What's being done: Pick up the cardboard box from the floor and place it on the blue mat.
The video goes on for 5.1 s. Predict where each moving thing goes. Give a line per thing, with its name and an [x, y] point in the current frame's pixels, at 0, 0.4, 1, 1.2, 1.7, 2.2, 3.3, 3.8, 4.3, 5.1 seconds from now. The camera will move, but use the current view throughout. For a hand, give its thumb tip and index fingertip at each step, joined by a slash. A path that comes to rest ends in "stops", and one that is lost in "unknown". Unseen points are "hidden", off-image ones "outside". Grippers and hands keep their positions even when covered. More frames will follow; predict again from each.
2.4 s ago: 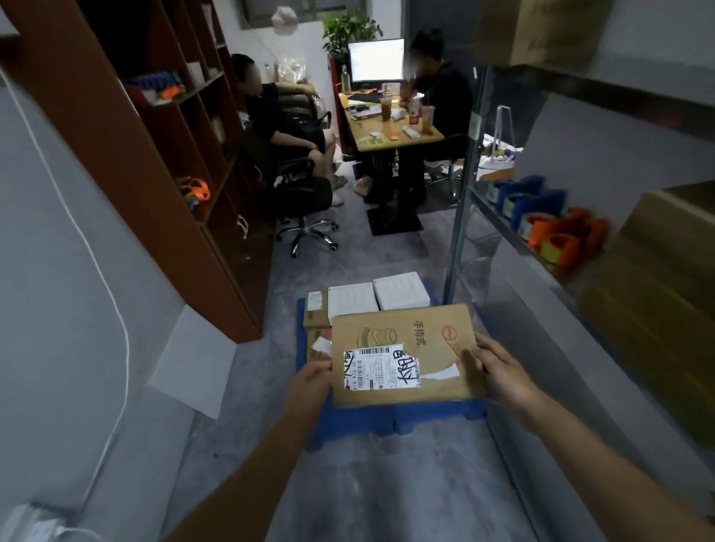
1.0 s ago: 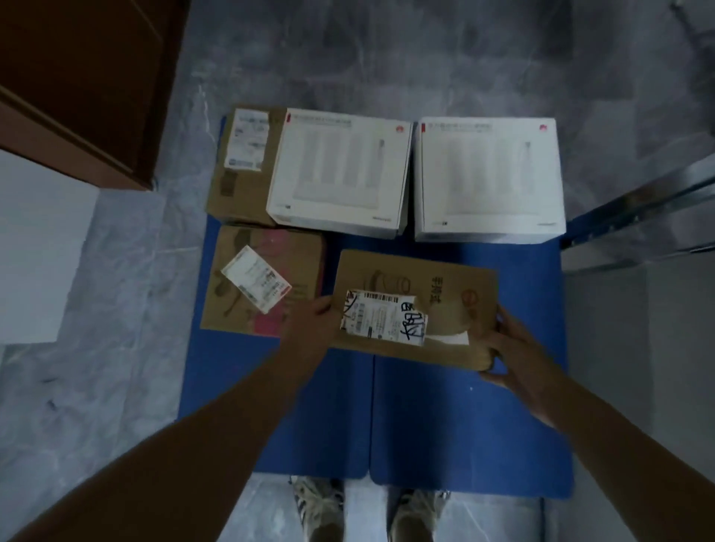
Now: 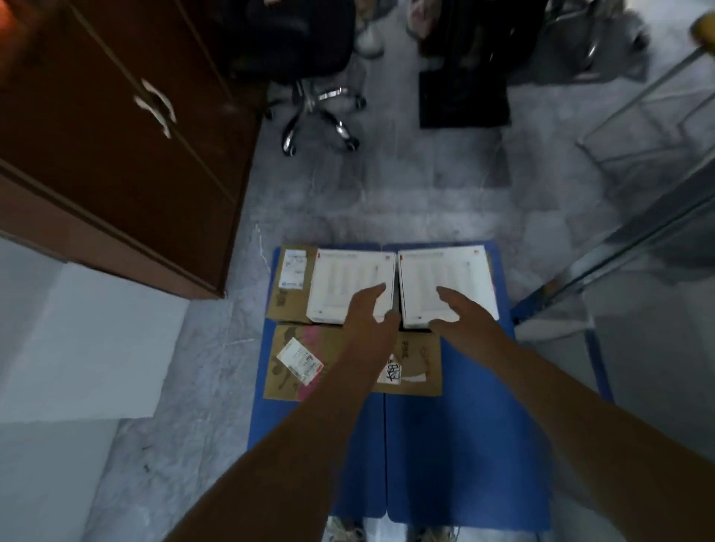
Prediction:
left hand: [390, 311]/[383, 285] [480, 64]/outside unknown
right hand: [430, 322]/[436, 286] [592, 139]/outside unknown

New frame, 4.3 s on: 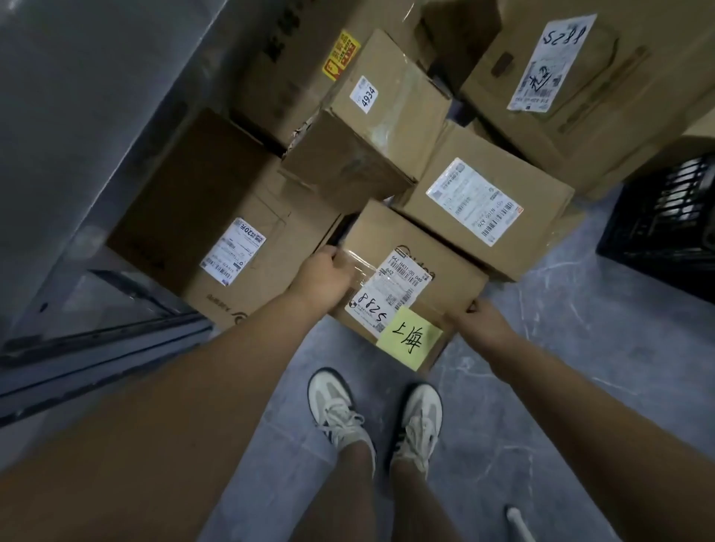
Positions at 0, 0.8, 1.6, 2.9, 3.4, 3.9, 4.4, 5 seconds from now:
tall cardboard box with green sticky note: [404, 288] [367, 334] hidden hidden hidden outside outside outside
left hand: [351, 259]/[344, 255] outside unknown
right hand: [445, 313]/[441, 306] [714, 482]/[603, 379] unknown

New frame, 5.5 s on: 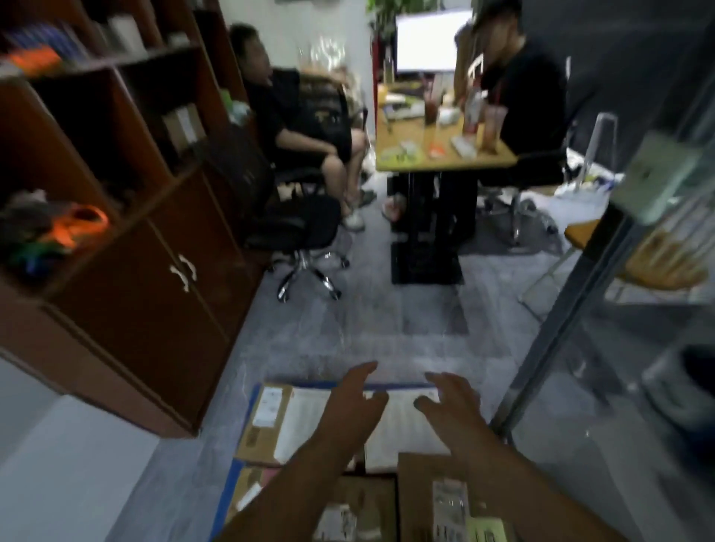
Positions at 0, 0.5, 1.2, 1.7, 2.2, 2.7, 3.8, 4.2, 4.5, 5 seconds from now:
left hand: [380, 388]/[375, 360] [278, 244]/[275, 185] unknown
right hand: [416, 399]/[426, 372] [361, 233]/[409, 161] unknown

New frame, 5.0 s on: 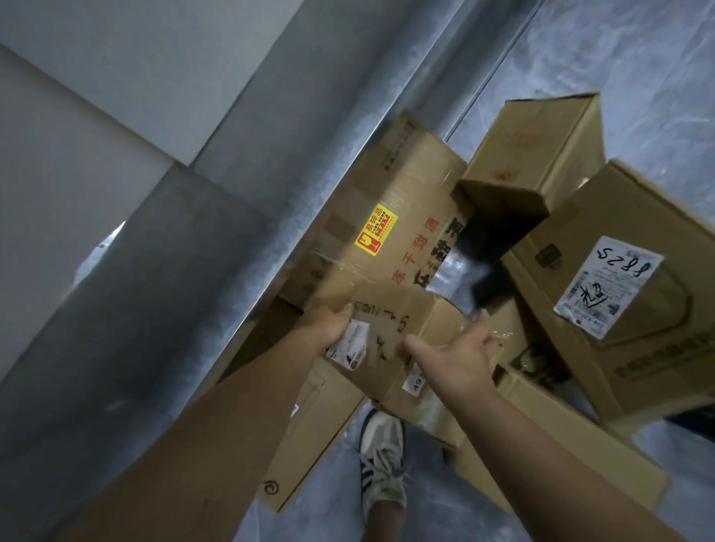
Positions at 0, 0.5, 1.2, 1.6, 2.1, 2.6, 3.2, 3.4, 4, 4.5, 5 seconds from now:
cardboard box with black handwriting and scribbled label: [393, 346] [413, 359] hidden hidden hidden hidden hidden hidden hidden outside outside
left hand: [351, 305]/[336, 316] [349, 334]/[345, 351] unknown
right hand: [402, 339]/[479, 307] [442, 365]/[497, 345] unknown

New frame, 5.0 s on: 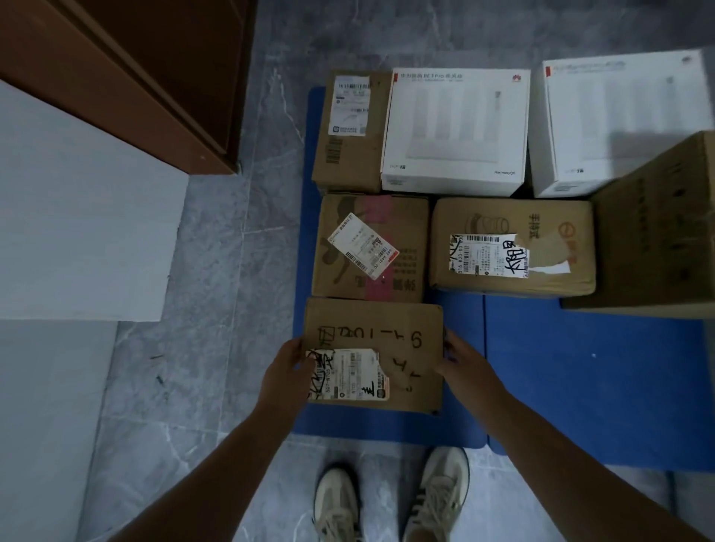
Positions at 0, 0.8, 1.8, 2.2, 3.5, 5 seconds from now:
cardboard box with black handwriting and scribbled label: [373, 354] [360, 334] stops

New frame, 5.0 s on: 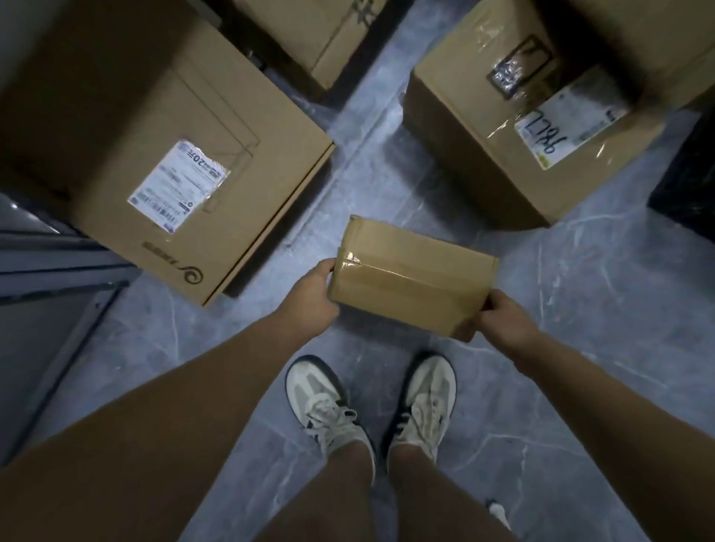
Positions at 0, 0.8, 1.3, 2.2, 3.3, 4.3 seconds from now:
plain taped cardboard box with white shipping label: [413, 277] hidden hidden hidden hidden outside

